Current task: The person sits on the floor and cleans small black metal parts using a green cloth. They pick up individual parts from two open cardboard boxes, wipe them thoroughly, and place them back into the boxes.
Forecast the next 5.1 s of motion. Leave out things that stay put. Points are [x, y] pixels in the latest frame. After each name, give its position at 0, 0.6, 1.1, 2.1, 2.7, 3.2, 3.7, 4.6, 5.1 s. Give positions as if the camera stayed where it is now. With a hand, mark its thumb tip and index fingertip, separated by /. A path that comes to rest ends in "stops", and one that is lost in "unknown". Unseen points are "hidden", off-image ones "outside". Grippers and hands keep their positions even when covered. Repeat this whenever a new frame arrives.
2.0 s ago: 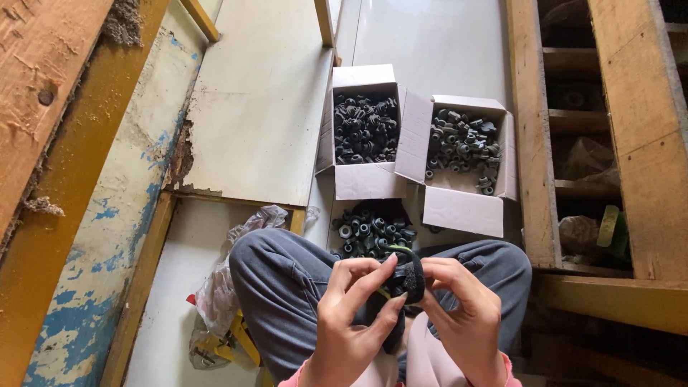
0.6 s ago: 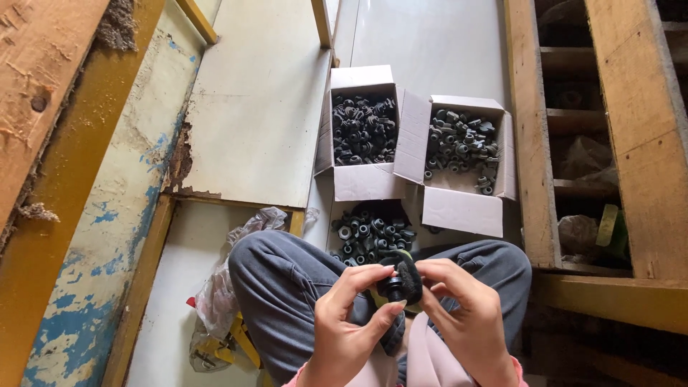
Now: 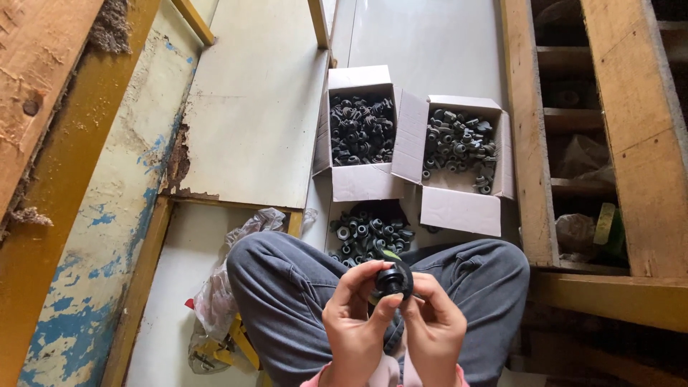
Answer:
small black round metal part: [391, 283] [395, 286] [418, 279] [391, 282] [386, 273] [377, 272] [378, 286] [393, 279] [389, 274]
stained green cloth: [398, 275] [390, 282] [390, 293] [423, 250] [410, 275] [392, 275] [400, 272] [391, 290] [402, 280]
left hand: [397, 295]/[380, 267] [398, 298]/[393, 269] [392, 289]/[381, 279] [388, 303]/[382, 268] [387, 289]/[376, 260] [386, 281]/[367, 271] [372, 306]/[366, 277] [402, 299]/[383, 263] [389, 291]/[379, 256]
right hand: [403, 297]/[398, 290] [410, 283]/[403, 279] [435, 272]/[421, 265] [446, 266]/[440, 240] [415, 266]/[431, 272] [397, 289]/[382, 269] [429, 272]/[415, 271] [415, 280]/[416, 276] [415, 278]/[413, 273]

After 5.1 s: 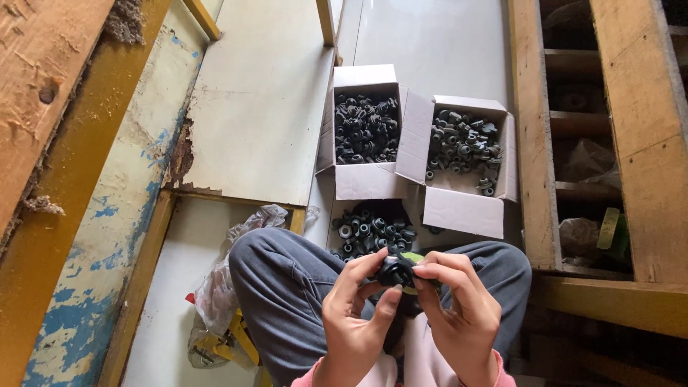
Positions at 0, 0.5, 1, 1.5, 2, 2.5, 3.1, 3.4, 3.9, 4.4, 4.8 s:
small black round metal part: [394, 273] [392, 274] [386, 267] [388, 263] [390, 268] [397, 284] [396, 282] [401, 288] [399, 285] [392, 273] [394, 279]
stained green cloth: [407, 279] [403, 284] [404, 284] [424, 269] [399, 287] [423, 264] [406, 282] [407, 287] [386, 283] [402, 280] [395, 282]
left hand: [394, 290]/[385, 255] [395, 288]/[390, 266] [389, 281]/[376, 266] [384, 276]/[380, 252] [391, 282]/[375, 270] [408, 305]/[389, 272] [408, 299]/[391, 270] [399, 290]/[401, 278] [398, 294]/[394, 270] [388, 284]/[389, 264] [385, 283]/[387, 276]
right hand: [420, 278]/[418, 273] [419, 286]/[407, 276] [403, 289]/[405, 277] [448, 272]/[450, 257] [402, 288]/[407, 279] [449, 270]/[456, 261] [417, 295]/[410, 281] [412, 285]/[413, 275] [416, 298]/[413, 304] [416, 291]/[418, 282] [420, 271]/[411, 262]

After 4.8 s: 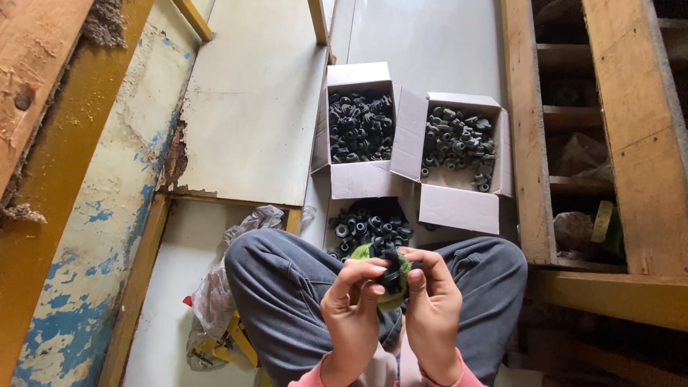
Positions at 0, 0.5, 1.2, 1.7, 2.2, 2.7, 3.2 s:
small black round metal part: [388, 278] [405, 284] [401, 284] [395, 278] [388, 298] [378, 287] [387, 261]
stained green cloth: [389, 282] [418, 273] [388, 273] [404, 282] [396, 288] [391, 279] [393, 280]
left hand: [378, 283]/[380, 276] [411, 302]/[390, 270] [396, 289]/[391, 287] [388, 283]/[385, 277] [375, 291]/[377, 290] [384, 295]/[361, 284] [378, 264]/[380, 263]
right hand: [414, 270]/[405, 261] [456, 282]/[448, 272] [426, 287]/[424, 285] [415, 306]/[418, 302] [423, 279]/[413, 280] [410, 293]/[400, 289] [401, 282]/[397, 278]

